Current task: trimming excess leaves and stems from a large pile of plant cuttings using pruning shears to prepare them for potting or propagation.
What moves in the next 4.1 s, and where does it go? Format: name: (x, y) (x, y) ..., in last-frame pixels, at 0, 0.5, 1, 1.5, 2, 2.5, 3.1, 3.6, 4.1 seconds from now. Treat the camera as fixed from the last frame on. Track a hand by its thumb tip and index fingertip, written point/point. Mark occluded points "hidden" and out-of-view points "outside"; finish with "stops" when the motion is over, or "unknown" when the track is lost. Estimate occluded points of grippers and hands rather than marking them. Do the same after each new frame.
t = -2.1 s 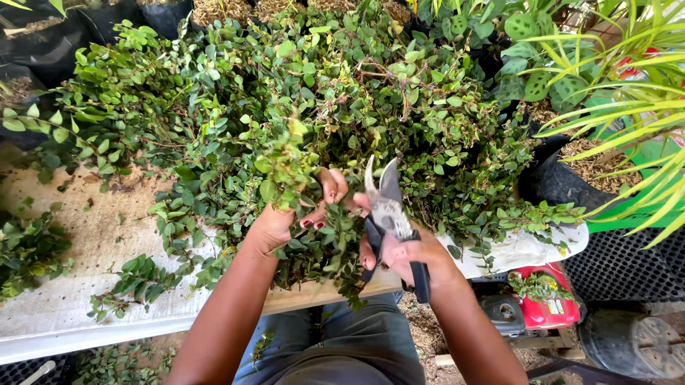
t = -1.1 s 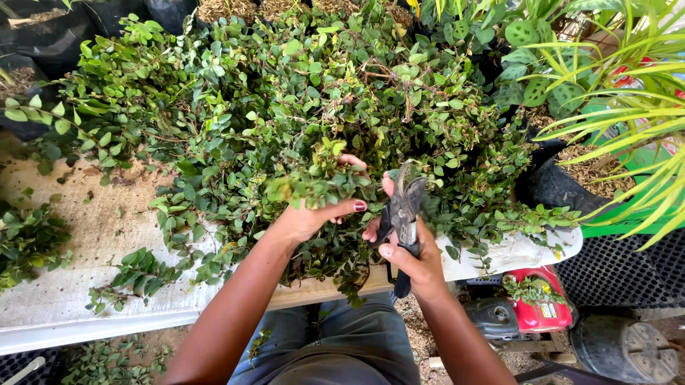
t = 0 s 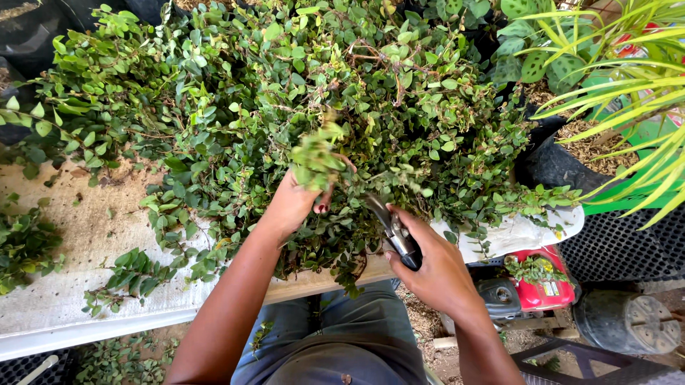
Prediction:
pruning shears with black handles: (394, 230) (390, 230) (387, 227) (401, 235) (408, 216) (389, 251) (391, 249) (382, 282) (228, 331)
bunch of yellow-green leafy cuttings: (316, 158) (321, 155) (338, 148) (308, 130) (306, 158) (305, 147) (316, 149) (302, 195) (103, 287)
left hand: (332, 170)/(346, 171) (346, 176)/(352, 183) (324, 178)/(335, 181) (329, 171)/(333, 191) (355, 185)/(361, 155) (325, 171)/(339, 168) (329, 181)/(341, 177) (334, 229)/(341, 214) (142, 298)/(170, 301)
right hand: (388, 258)/(392, 205) (390, 251)/(388, 209) (395, 245)/(389, 209) (399, 274)/(359, 211) (390, 245)/(385, 192) (381, 276)/(378, 226) (379, 271)/(375, 226) (367, 313)/(353, 246) (221, 360)/(188, 309)

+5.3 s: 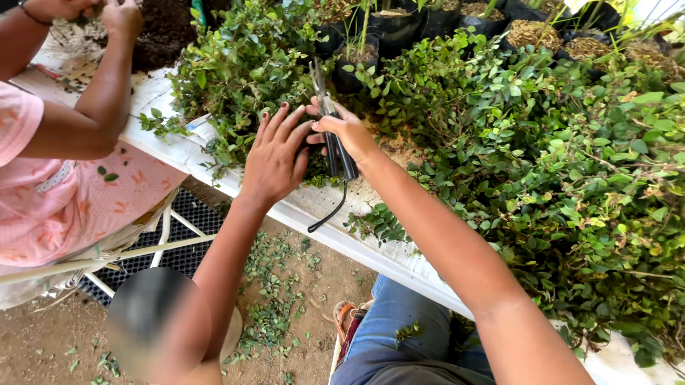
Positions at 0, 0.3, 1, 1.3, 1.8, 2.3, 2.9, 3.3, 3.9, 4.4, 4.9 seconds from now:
pruning shears with black handles: (331, 120) (424, 114) outside outside outside outside outside outside outside outside outside
dark green leafy sprig: (377, 224) (377, 224) (387, 222) (468, 249) hidden hidden hidden hidden hidden hidden hidden
left hand: (308, 152)/(314, 122) (312, 143)/(313, 119) (425, 259)/(401, 208) (496, 249)/(476, 205) (431, 369)/(445, 342) (465, 365)/(475, 346) (463, 370)/(473, 356) outside outside (654, 215)/outside (644, 168)/(647, 148)
right hand: (315, 127)/(311, 102) (403, 131)/(396, 93) outside outside outside outside outside outside outside outside outside

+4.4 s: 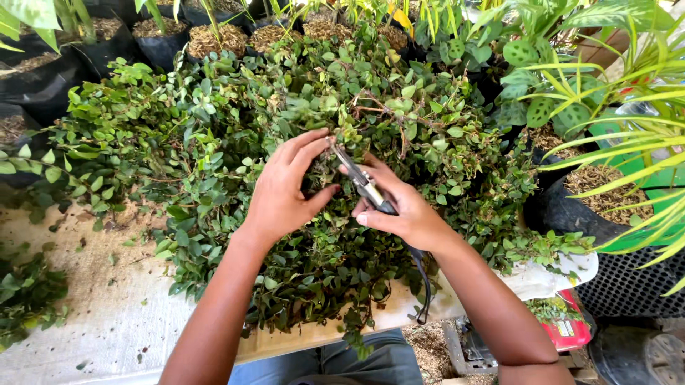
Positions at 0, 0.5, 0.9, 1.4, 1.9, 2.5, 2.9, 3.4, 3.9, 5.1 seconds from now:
pruning shears with black handles: (368, 189) (490, 177) (435, 219) (453, 233) (393, 271) (429, 248) (425, 249) (398, 231) (374, 193) (408, 242)
tangled leafy branch: hidden hidden hidden hidden hidden hidden (316, 151) (284, 145) (310, 159) (340, 177)
left hand: (334, 188)/(332, 142) (289, 161)/(286, 139) (303, 176)/(293, 135) (355, 219)/(368, 209) (352, 211)/(353, 204) (286, 185)/(300, 180) (314, 186)/(303, 155) (250, 146)/(248, 143) (300, 175)/(302, 165) (330, 201)/(334, 202)
right hand: (359, 220)/(348, 169) (466, 194)/(471, 144) (424, 257)/(400, 192) (433, 265)/(421, 201) (385, 301)/(370, 240) (410, 271)/(410, 216) (405, 272)/(407, 216) (375, 261)/(370, 190) (372, 227)/(361, 161) (397, 262)/(380, 227)

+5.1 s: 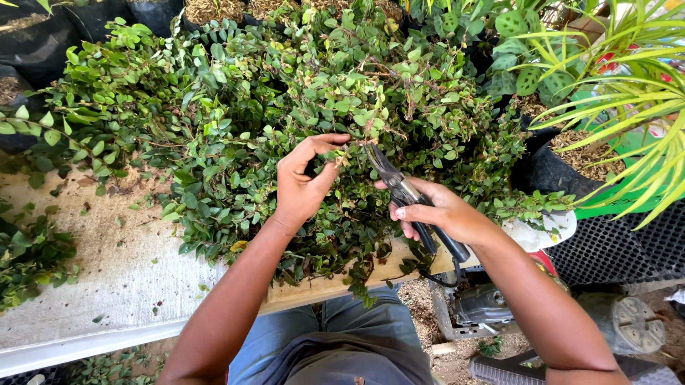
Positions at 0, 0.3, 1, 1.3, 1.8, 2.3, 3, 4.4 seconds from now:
pruning shears with black handles: (407, 197) (411, 197) (418, 196) (416, 197) (357, 148) (370, 160) (407, 158) (330, 256)
tangled leafy branch: (345, 134) (351, 138) (358, 143) (337, 150) (307, 145) (280, 154) (288, 142) (284, 180)
left hand: (335, 158)/(339, 157) (345, 163)/(348, 161) (358, 177)/(362, 174) (316, 145)/(322, 141) (300, 134)/(292, 131) (241, 110)/(234, 109) (176, 88)/(166, 76) (298, 268)/(290, 246)
right hand: (398, 214)/(380, 186) (404, 218)/(391, 183) (414, 214)/(409, 185) (406, 217)/(397, 183) (352, 179)/(340, 126) (366, 191)/(359, 150) (400, 182)/(396, 144) (337, 291)/(306, 254)

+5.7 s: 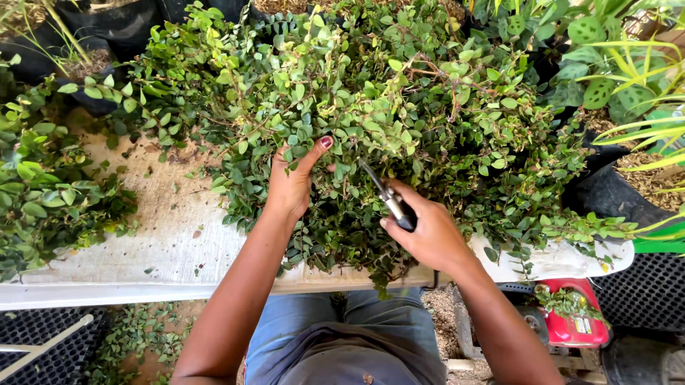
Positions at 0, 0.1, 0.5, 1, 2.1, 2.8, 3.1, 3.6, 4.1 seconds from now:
pruning shears with black handles: (392, 203) (385, 206) (373, 202) (370, 204) (416, 229) (383, 225) (412, 204) (401, 219) (379, 263)
tangled leafy branch: (316, 107) (315, 108) (309, 113) (309, 117) (300, 119) (297, 122) (286, 132) stops
short green leafy cutting: hidden hidden hidden (365, 144) (393, 186) (356, 208) (369, 201) (336, 220) (177, 206)
left hand: (339, 135)/(320, 161) (338, 136)/(318, 163) (322, 150)/(305, 152) (313, 162)/(303, 169) (307, 157)/(304, 152) (316, 162)/(308, 168) (314, 171)/(278, 181) (319, 258)/(316, 196) (155, 205)/(162, 187)
right hand: (389, 228)/(387, 187) (381, 229)/(383, 190) (368, 225)/(375, 185) (365, 226)/(371, 187) (392, 220)/(388, 211) (375, 252)/(364, 202) (394, 229)/(383, 177) (418, 240)/(358, 182) (380, 292)/(347, 238)

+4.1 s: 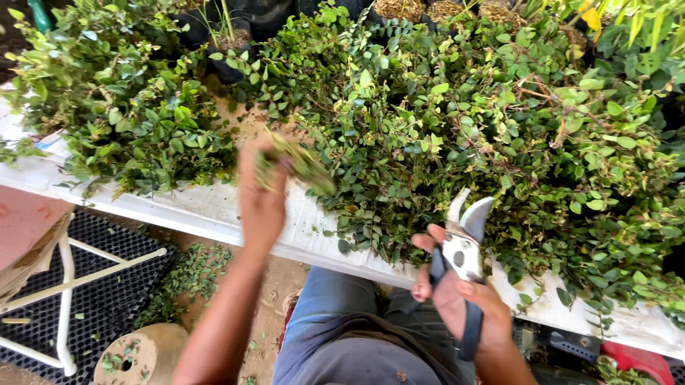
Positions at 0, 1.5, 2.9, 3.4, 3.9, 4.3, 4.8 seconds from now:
pruning shears with black handles: (461, 260) (490, 252) (479, 225) (514, 224) (516, 228) (510, 224) (505, 222)
bunch of pale green leafy stems: hidden (427, 103) (382, 80) (493, 97) (498, 107) (488, 110) (476, 99)
left hand: (280, 159)/(287, 146) (420, 170)/(423, 148) (402, 120)/(393, 119) (502, 139)/(480, 134) (501, 153)/(493, 144) (491, 157)/(488, 148) (495, 140)/(500, 133)
right hand: (459, 287)/(432, 230) (471, 267)/(469, 218) (463, 243)/(472, 191) (505, 244)/(519, 193) (508, 241)/(520, 201) (502, 239)/(515, 195) (501, 241)/(512, 201)

